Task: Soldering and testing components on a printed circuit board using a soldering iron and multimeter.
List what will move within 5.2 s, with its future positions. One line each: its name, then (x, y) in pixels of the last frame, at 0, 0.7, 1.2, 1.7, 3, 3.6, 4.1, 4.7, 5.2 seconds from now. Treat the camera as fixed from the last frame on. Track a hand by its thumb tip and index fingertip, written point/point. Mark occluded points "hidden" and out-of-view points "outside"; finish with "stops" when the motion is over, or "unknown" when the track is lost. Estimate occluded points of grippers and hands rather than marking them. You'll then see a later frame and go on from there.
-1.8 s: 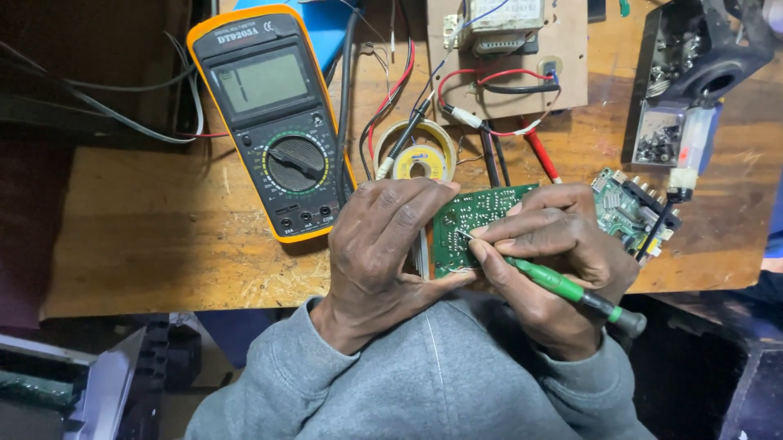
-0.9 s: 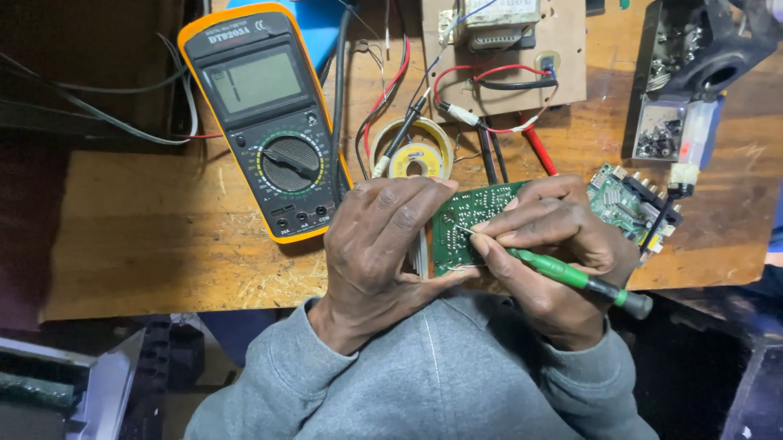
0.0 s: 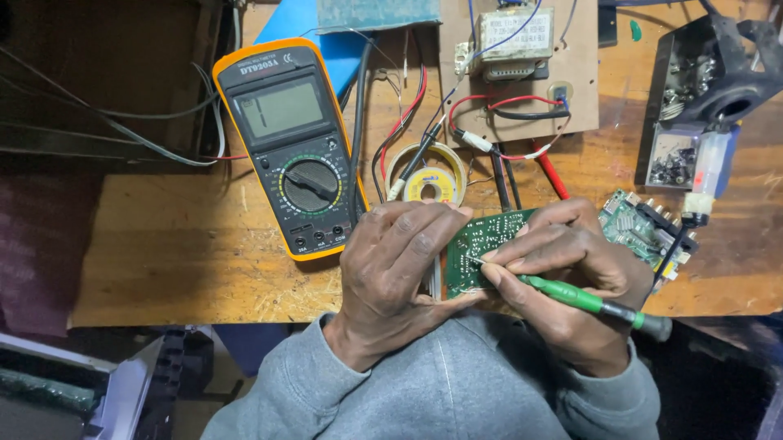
green circuit board with heatsink: (485, 252) (487, 249) (485, 244) (482, 246) (446, 262) (441, 267) stops
green precision screwdriver: (575, 298) (576, 303) (583, 337) (560, 303) (552, 289) stops
left hand: (493, 289)/(465, 216) (496, 294)/(460, 212) (482, 285)/(458, 207) (483, 294)/(459, 210) (429, 268)/(466, 190) (412, 277)/(461, 199) (422, 269)/(465, 198) (419, 279)/(466, 195) (427, 269)/(467, 195)
right hand: (488, 263)/(522, 280) (498, 252)/(528, 266) (501, 305)/(531, 307) (471, 262)/(503, 269) (464, 242)/(496, 257) (458, 243)/(494, 261) (456, 243)/(488, 260) (463, 251)/(488, 260) (458, 251)/(485, 262)

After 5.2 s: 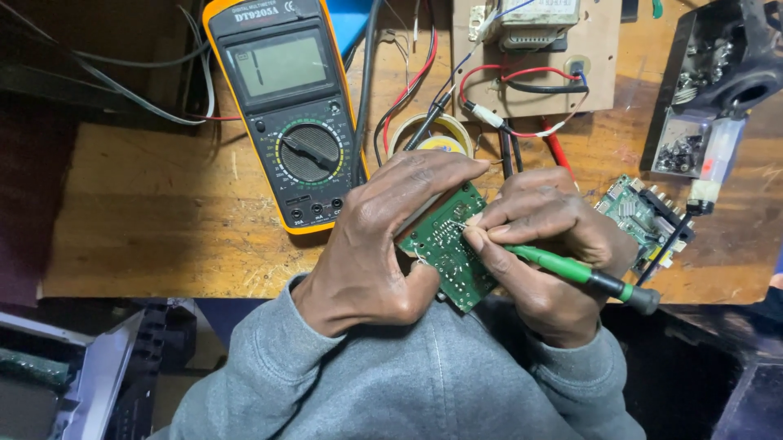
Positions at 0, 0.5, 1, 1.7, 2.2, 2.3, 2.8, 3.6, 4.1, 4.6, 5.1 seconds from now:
left hand: (435, 246)/(485, 167) (425, 252)/(480, 171) (429, 254)/(486, 166) (456, 228)/(485, 172) (443, 224)/(478, 169) (443, 223)/(479, 168) (445, 222)/(484, 170) (444, 232)/(488, 177) stops

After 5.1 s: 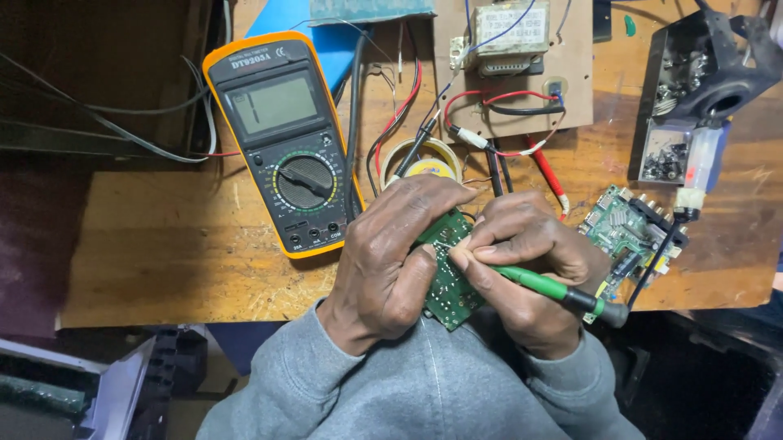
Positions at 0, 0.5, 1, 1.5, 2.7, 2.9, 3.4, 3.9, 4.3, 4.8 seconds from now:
green circuit board with heatsink: (448, 266) (448, 267) (450, 264) (447, 264) (458, 255) (492, 280) (591, 391) (597, 403) (579, 364) (538, 264)
green precision screwdriver: (540, 286) (541, 282) (553, 291) (543, 291) (563, 278) (620, 284) outside outside (775, 335) (509, 175)
left hand: (432, 249)/(469, 199) (432, 249)/(469, 199) (427, 248)/(468, 194) (429, 245)/(465, 194) (436, 252)/(439, 153) (489, 306)/(484, 191) outside/(565, 305) outside/(595, 337) (564, 427)/(570, 345) (532, 315)/(502, 269)
right hand: (460, 254)/(487, 264) (461, 253)/(487, 266) (473, 258)/(501, 269) (460, 253)/(492, 266) (476, 254)/(513, 253) (525, 273)/(562, 260) (656, 368)/(722, 364) (673, 391)/(745, 388) (669, 320)/(721, 303) (663, 200)/(644, 198)

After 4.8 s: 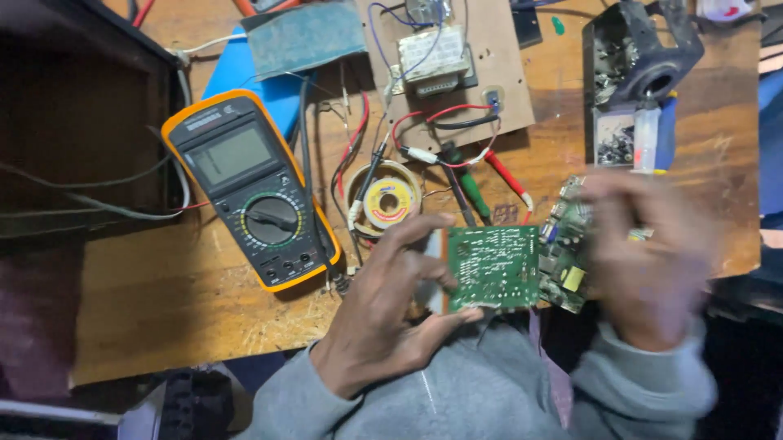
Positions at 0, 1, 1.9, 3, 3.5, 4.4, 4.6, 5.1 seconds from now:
green circuit board with heatsink: (486, 266) (474, 251) (474, 251) (481, 252) (393, 143) (404, 139) stops
soldering iron: (646, 138) (739, 177) (639, 210) (531, 224) (432, 125) (523, 172) (494, 188) (507, 181)
solder spool with yellow label: (388, 203) hidden (87, 122) hidden (70, 95) stops
teal sandpaper strip: (306, 39) (306, 39) (306, 39) (210, 171) (188, 184) (189, 175) stops
thin solder wire: hidden hidden hidden hidden (389, 203) (403, 201) (432, 228) (426, 231)
left hand: (480, 317)/(446, 278) (398, 226)/(378, 169) (235, 162)/(231, 122) (163, 92)/(170, 96) (317, 191)/(325, 193) (365, 241)/(394, 200) (417, 248)/(439, 227) (396, 245)/(395, 253)
right hand: (604, 186)/(586, 187) (779, 244)/(732, 208) (670, 244)/(661, 203) (478, 284)/(514, 251) (399, 187)/(415, 151) (491, 225)/(499, 207) (477, 243)/(478, 231) (505, 219)/(490, 215)

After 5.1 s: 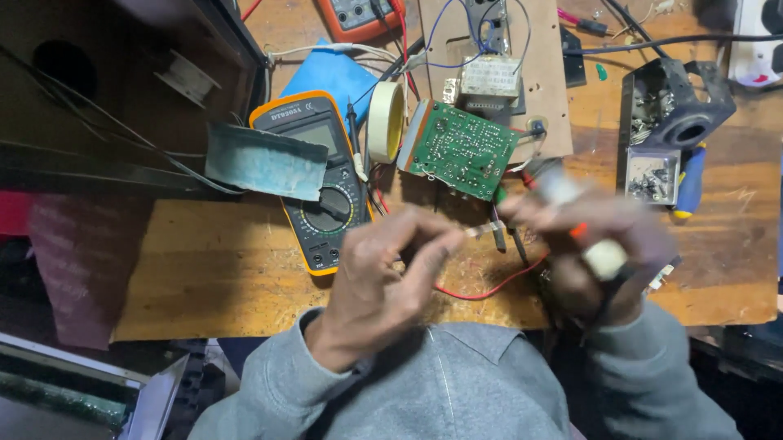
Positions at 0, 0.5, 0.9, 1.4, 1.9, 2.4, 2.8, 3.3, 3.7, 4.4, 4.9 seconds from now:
soldering iron: (560, 193) (607, 149) (589, 161) (584, 167) (578, 167) (577, 172) (581, 167) (581, 155) stops
thin solder wire: (482, 229) (425, 145) (428, 136) (429, 134) (428, 135) (424, 136) (429, 132) (427, 136) (424, 136) stops
left hand: (454, 237)/(450, 246) (413, 153)/(396, 168) (420, 147)/(410, 152) (419, 145)/(409, 149) (419, 146)/(409, 150) (411, 143)/(401, 149) (412, 135)/(393, 140) stops
right hand: (553, 227)/(538, 223) (627, 165)/(599, 128) (585, 157)/(580, 146) (581, 162)/(584, 154) (576, 162)/(575, 151) (572, 171)/(576, 151) (574, 169)/(582, 146) (572, 156)/(576, 134) stops

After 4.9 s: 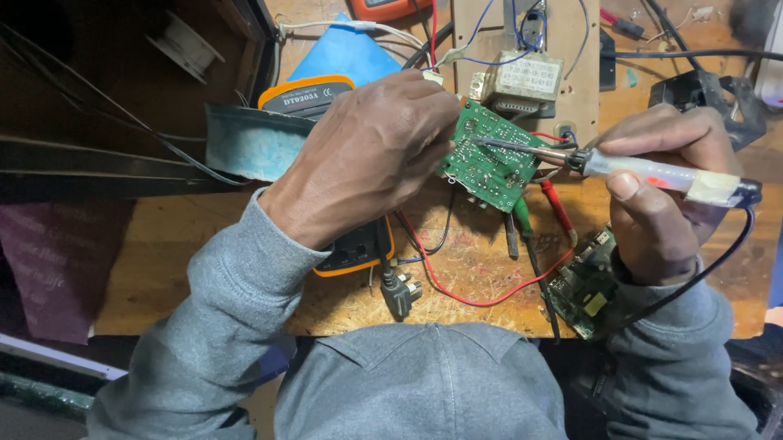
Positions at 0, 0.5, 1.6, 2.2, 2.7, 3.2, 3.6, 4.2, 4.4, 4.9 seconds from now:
soldering iron: (629, 169) (628, 166) (625, 162) (620, 162) (622, 164) (618, 166) (618, 165) (618, 169) (650, 161) (749, 163)
right hand: (619, 174)/(630, 147) (623, 174)/(628, 145) (618, 165)/(624, 140) (613, 170)/(621, 142) (615, 170)/(619, 140) (611, 174)/(617, 144) (611, 174)/(617, 144) (611, 177)/(619, 147) (652, 174)/(658, 134) (733, 167)/(736, 132)

